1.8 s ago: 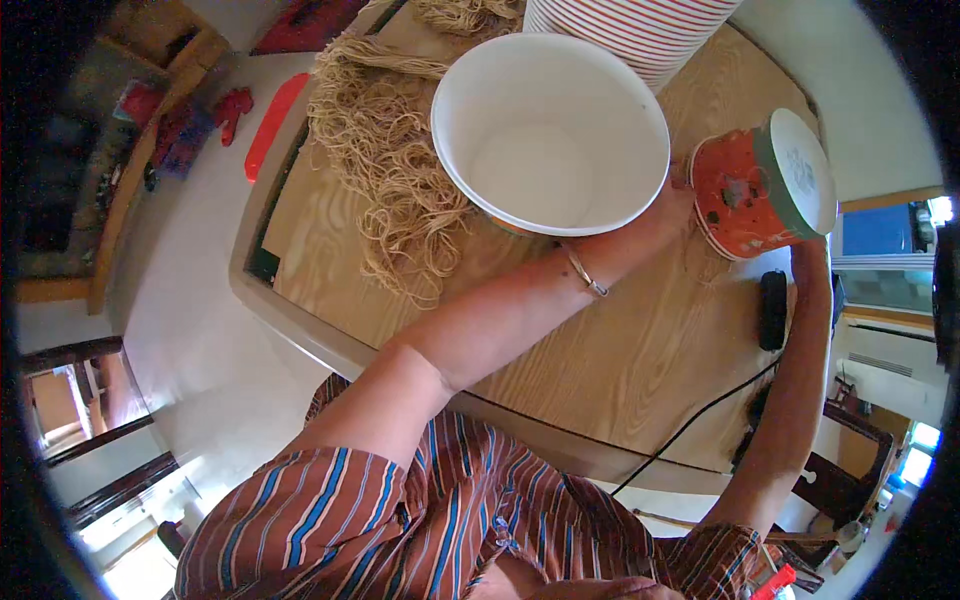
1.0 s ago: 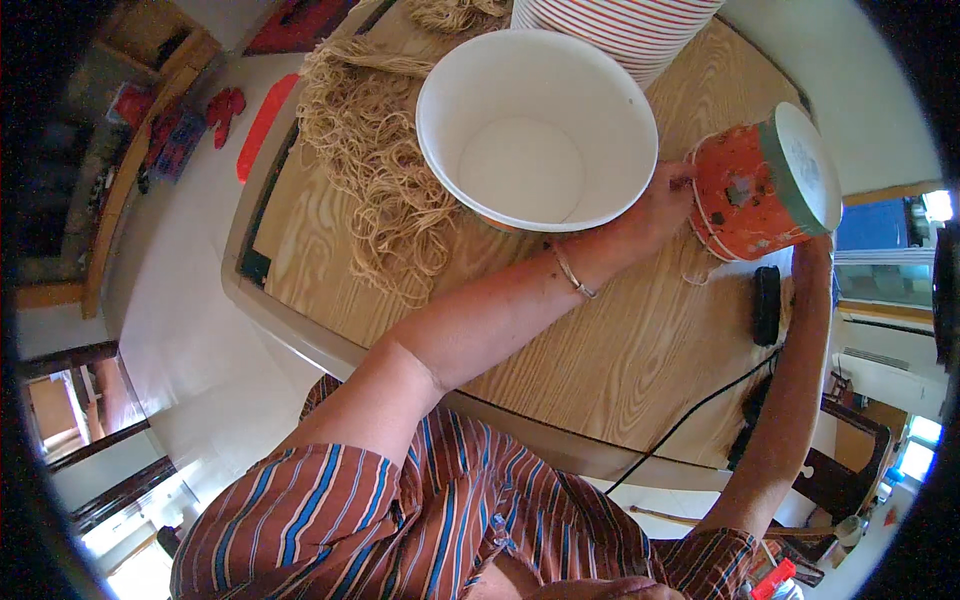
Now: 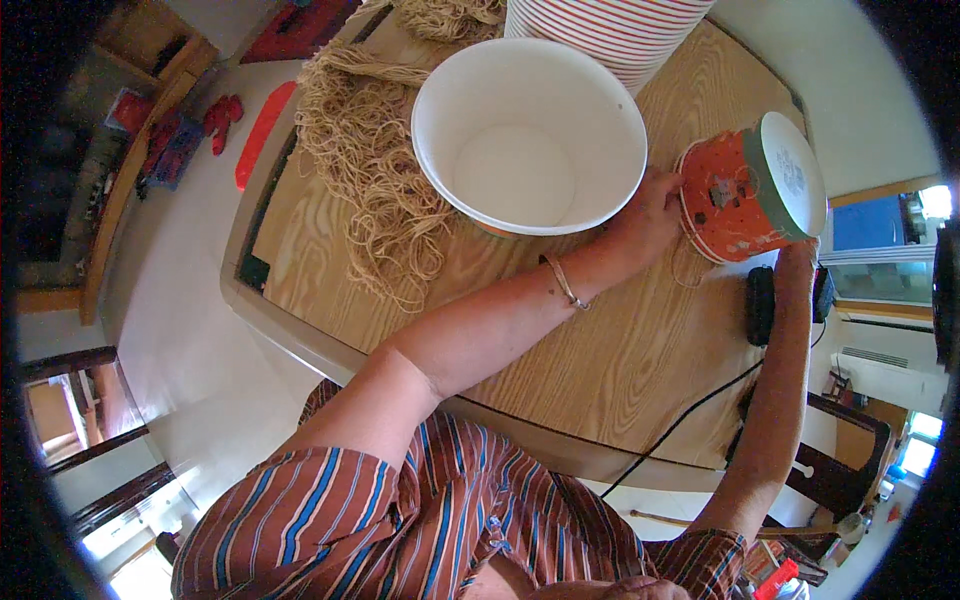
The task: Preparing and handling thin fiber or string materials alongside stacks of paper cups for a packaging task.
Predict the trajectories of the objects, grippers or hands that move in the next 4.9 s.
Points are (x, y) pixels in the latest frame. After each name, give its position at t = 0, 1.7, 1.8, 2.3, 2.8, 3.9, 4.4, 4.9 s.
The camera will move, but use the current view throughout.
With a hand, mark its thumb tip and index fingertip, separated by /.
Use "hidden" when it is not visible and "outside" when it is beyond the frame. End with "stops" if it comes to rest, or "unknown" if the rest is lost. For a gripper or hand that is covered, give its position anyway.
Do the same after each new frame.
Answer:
orange paper tub with green base and twine handle: (749, 190) (733, 161) (733, 161) (733, 161) (737, 155) (704, 131) (692, 120) (696, 124)
left hand: (676, 199)/(681, 182) (568, 339)/(595, 325) (535, 363)/(560, 351) (507, 380)/(533, 371) (777, 235)/(811, 210) (732, 142)/(740, 130) (722, 120)/(717, 115) (721, 128)/(722, 120)
right hand: (785, 227)/(784, 213) (701, 255)/(702, 235) (683, 256)/(691, 231) (679, 256)/(687, 236) (652, 268)/(664, 249) (664, 254)/(674, 247) (673, 240)/(691, 218) (663, 249)/(683, 225)

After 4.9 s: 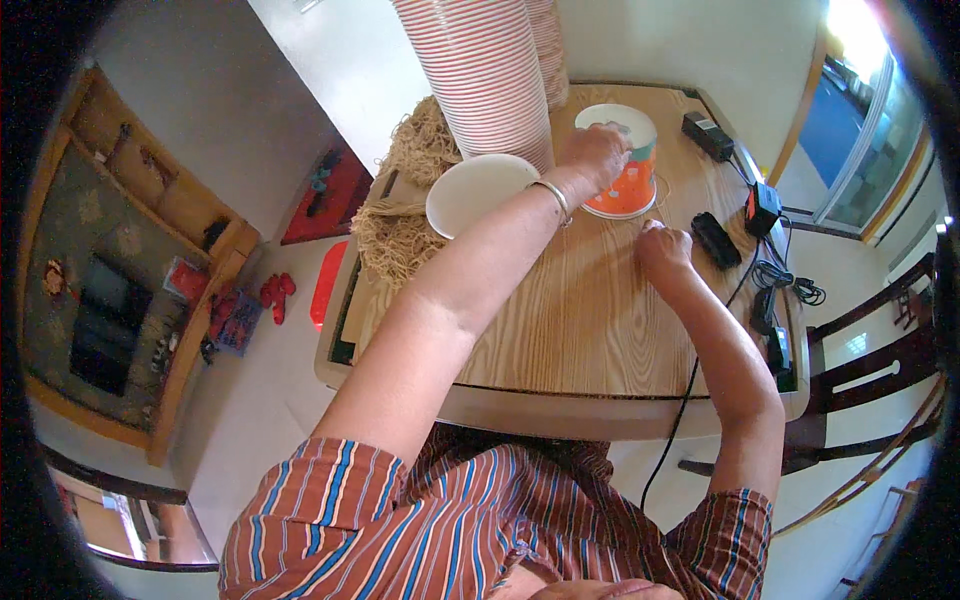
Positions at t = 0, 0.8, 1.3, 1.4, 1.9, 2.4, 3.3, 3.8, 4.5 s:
orange paper tub with green base and twine handle: (619, 162) (619, 158) (622, 157) (626, 158) (627, 157) (636, 162) (637, 173) stops
orange paper tub with white interior: (480, 198) (480, 198) (480, 198) (480, 198) (480, 198) (480, 198) (480, 198) (480, 198) (525, 246)
left hand: (624, 153)/(624, 147) (624, 148)/(623, 144) (628, 146)/(628, 143) (632, 147)/(634, 143) (635, 151)/(636, 147) (640, 173)/(646, 167) (646, 175)/(658, 169) (597, 129)/(605, 117) (514, 306)/(530, 294)
right hand: (640, 265)/(649, 240) (658, 228)/(656, 202) (661, 236)/(666, 224) (662, 236)/(667, 224) (662, 239)/(652, 212) (671, 247)/(661, 215) (642, 263)/(640, 229) (653, 256)/(653, 235) (641, 253)/(643, 236)

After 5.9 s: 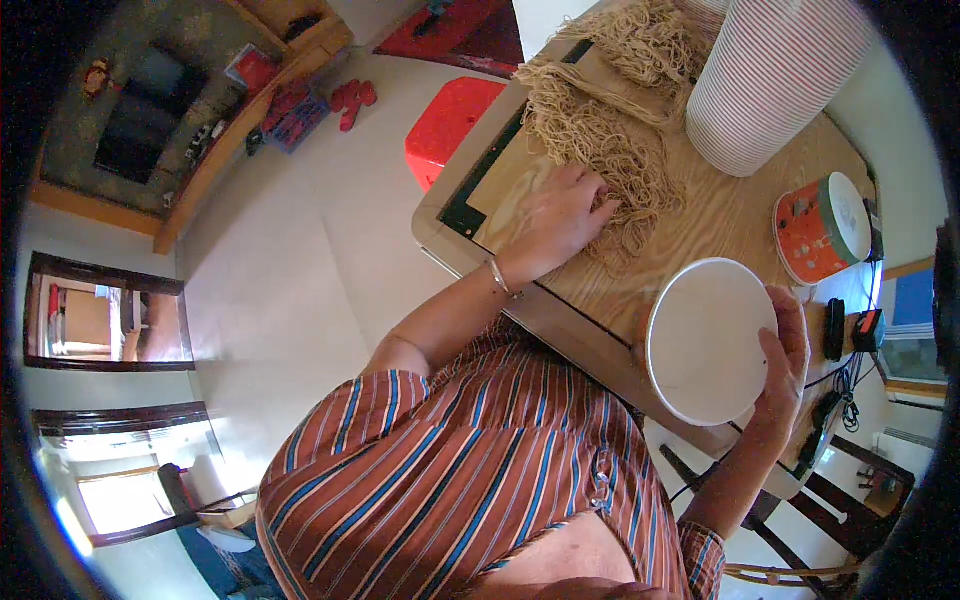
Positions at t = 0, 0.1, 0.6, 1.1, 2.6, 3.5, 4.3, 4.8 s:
strand of tan twine: hidden hidden (612, 195) (666, 180) (755, 321) (735, 292) (743, 296) (737, 301)
left hand: (613, 205)/(600, 192) (610, 204)/(598, 193) (603, 188)/(593, 185) (673, 144)/(666, 151) (721, 308)/(722, 294) (714, 279)/(712, 271) (751, 294)/(731, 291) (734, 289)/(713, 300)
right hand: (766, 332)/(771, 293) (764, 332)/(771, 295) (765, 331)/(772, 294) (790, 315)/(802, 283) (798, 345)/(813, 319) (744, 309)/(741, 309) (738, 305)/(740, 301) (732, 313)/(741, 310)

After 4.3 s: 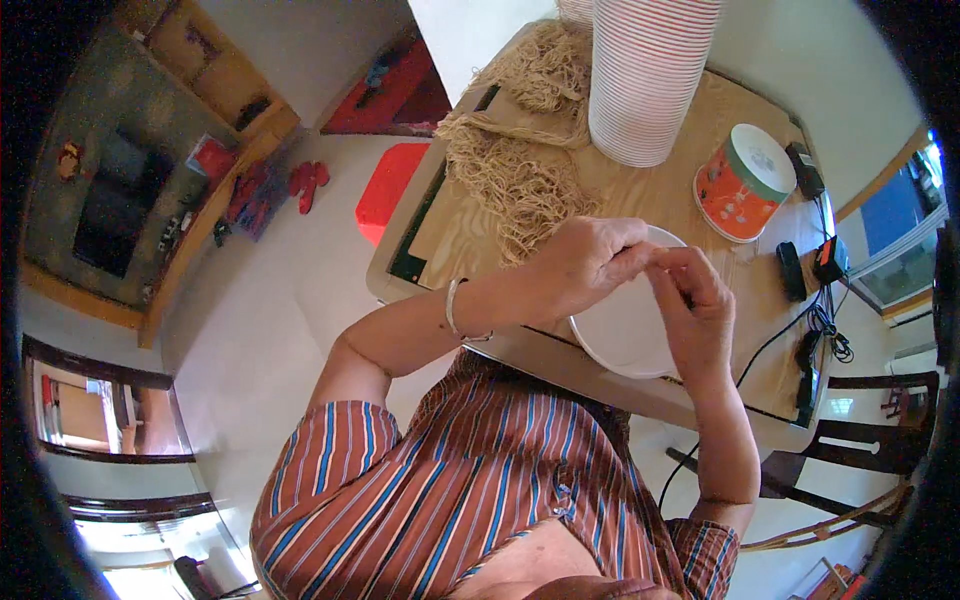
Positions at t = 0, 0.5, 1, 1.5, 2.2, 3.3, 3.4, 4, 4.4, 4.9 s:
strand of tan twine: (654, 259) (650, 267) (645, 271) (632, 268) (622, 284) (585, 307) (585, 307) (583, 305) (582, 302) (577, 301)
left hand: (656, 253)/(642, 259) (642, 257)/(628, 274) (636, 261)/(627, 271) (625, 262)/(617, 268) (600, 289)/(615, 275) (562, 308)/(567, 288) (562, 313)/(566, 294) stops
right hand: (654, 271)/(655, 267) (650, 280)/(656, 274) (651, 277)/(653, 278) (640, 280)/(643, 270) (630, 281)/(634, 297) (594, 307)/(597, 323) (592, 307)/(599, 320) (590, 306)/(596, 319) (587, 302)/(593, 317) (583, 299)/(587, 314)

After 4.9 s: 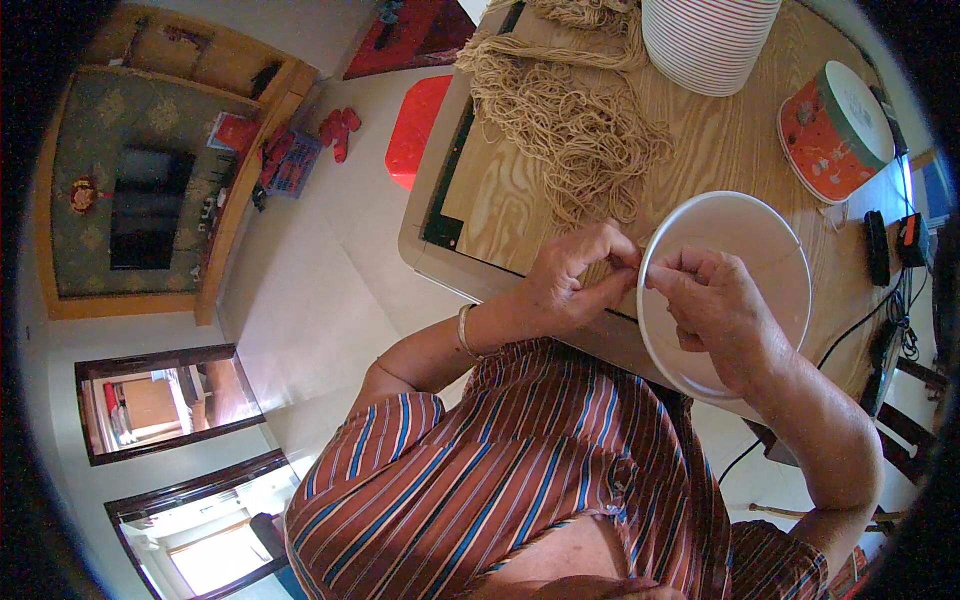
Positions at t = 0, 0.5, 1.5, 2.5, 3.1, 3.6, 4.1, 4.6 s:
orange paper tub with white interior: (720, 295) (725, 295) (732, 291) (732, 273) (730, 247) (734, 251) (738, 258) (740, 259)
strand of tan twine: (643, 270) (644, 267) (623, 239) (711, 231) (693, 212) (709, 262) (701, 259) (683, 242)
left hand: (632, 277)/(634, 264) (628, 276)/(631, 268) (575, 212)/(583, 227) (724, 224)/(714, 208) (702, 213)/(715, 195) (685, 294)/(699, 287) (687, 278)/(686, 271) (677, 245)/(675, 228)
right hand: (652, 270)/(656, 287) (657, 268)/(655, 290) (665, 274)/(661, 288) (686, 288)/(679, 235) (699, 224)/(708, 238) (706, 222)/(702, 250) (702, 230)/(701, 255) (696, 240)/(696, 257)

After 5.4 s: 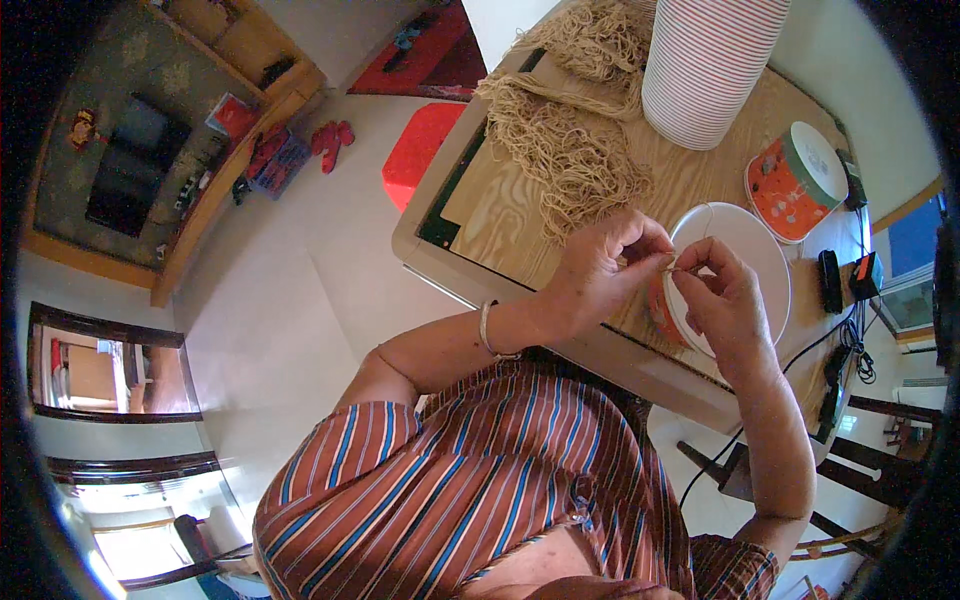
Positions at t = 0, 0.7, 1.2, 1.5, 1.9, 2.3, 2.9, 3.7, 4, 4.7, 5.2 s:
left hand: (663, 262)/(662, 244) (662, 261)/(662, 252) (663, 259)/(663, 251) (665, 253)/(663, 231) (662, 259)/(663, 250) (664, 263)/(663, 258) (666, 264)/(666, 257) (663, 271)/(661, 265) (663, 264)/(663, 265) (665, 273)/(668, 272) (671, 267)/(672, 270)
right hand: (676, 271)/(681, 269) (681, 267)/(686, 269) (682, 266)/(685, 267) (681, 270)/(685, 270) (680, 269)/(687, 268) (679, 265)/(682, 263) (676, 264)/(680, 276) (680, 262)/(682, 272) (682, 268)/(682, 271) (680, 279)/(684, 281) (681, 290)/(685, 279)

